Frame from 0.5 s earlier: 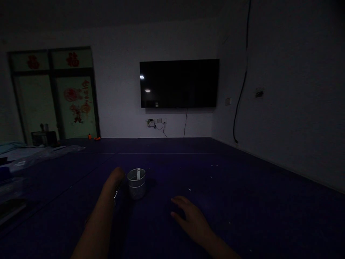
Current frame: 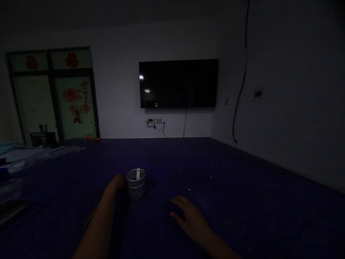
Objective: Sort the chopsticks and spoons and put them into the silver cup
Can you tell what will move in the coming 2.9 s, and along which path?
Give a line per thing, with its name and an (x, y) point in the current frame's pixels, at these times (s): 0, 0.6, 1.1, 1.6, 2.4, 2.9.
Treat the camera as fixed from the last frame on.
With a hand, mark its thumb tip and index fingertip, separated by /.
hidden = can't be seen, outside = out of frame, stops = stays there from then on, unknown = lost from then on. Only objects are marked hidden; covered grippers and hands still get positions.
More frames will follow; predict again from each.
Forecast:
silver cup: (136, 184) (136, 184) (136, 184) (136, 184) (136, 184) (144, 178)

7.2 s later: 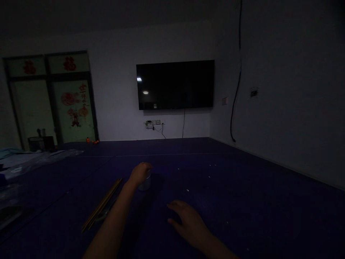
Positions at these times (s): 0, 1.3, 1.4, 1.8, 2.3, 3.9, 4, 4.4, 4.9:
white ceramic spoon: hidden hidden hidden (143, 171) (123, 176) (128, 203) (127, 203) stops
left hand: (147, 170)/(153, 169) (142, 170)/(147, 168) (142, 170)/(146, 168) (141, 164)/(144, 164) (124, 159)/(125, 155) (132, 189)/(136, 183) unknown

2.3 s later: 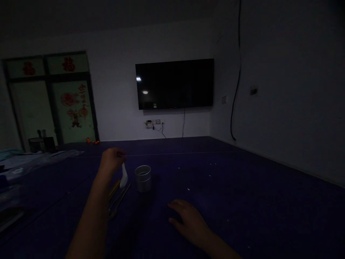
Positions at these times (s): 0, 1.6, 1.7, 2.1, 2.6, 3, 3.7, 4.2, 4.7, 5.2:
white ceramic spoon: (124, 176) (129, 202) (129, 202) (128, 202) (127, 204) stops
left hand: (125, 159)/(125, 155) (134, 189)/(137, 183) unknown
right hand: (172, 220)/(166, 207) (172, 222)/(167, 208) (172, 222)/(167, 208) (172, 223)/(167, 209) (172, 222)/(167, 209) (172, 222)/(167, 208) (172, 222)/(166, 208) (187, 197)/(181, 191) (186, 204)/(182, 207) (186, 204)/(182, 208)

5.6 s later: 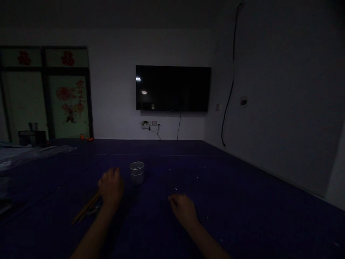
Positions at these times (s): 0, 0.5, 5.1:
left hand: (118, 177)/(118, 172) (104, 189)/(97, 194) unknown

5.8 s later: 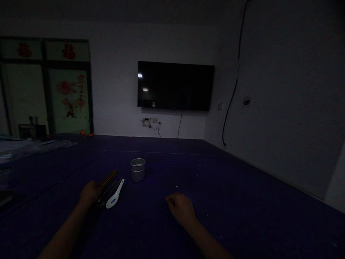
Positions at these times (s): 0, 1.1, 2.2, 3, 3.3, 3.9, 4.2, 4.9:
bundle of wooden chopsticks: (100, 188) (98, 188) (96, 188) (93, 185) (107, 167) (159, 198) stops
left hand: (104, 185)/(103, 194) (102, 185)/(100, 193) (100, 188)/(98, 191) (93, 187)/(95, 188) (111, 167)/(112, 161) (164, 193)/(164, 193) (163, 194)/(164, 196) (162, 193)/(163, 199)
right hand: (167, 198)/(165, 202) (167, 199)/(165, 202) (167, 199)/(166, 204) (167, 199)/(166, 204) (167, 196)/(163, 196) (162, 200)/(156, 194) (160, 203)/(153, 201) (160, 200)/(155, 200)

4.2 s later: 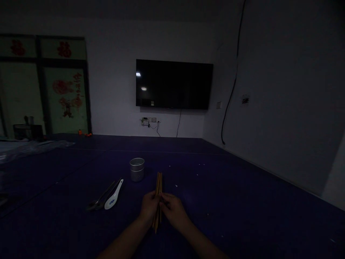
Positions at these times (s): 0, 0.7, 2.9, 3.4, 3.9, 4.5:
left hand: (163, 193)/(164, 196) (161, 192)/(163, 199) (157, 200)/(158, 202) (157, 198)/(158, 199) (155, 198)/(157, 198) (154, 200)/(155, 201)
right hand: (160, 203)/(153, 200) (160, 200)/(154, 200) (160, 212)/(152, 205) unknown

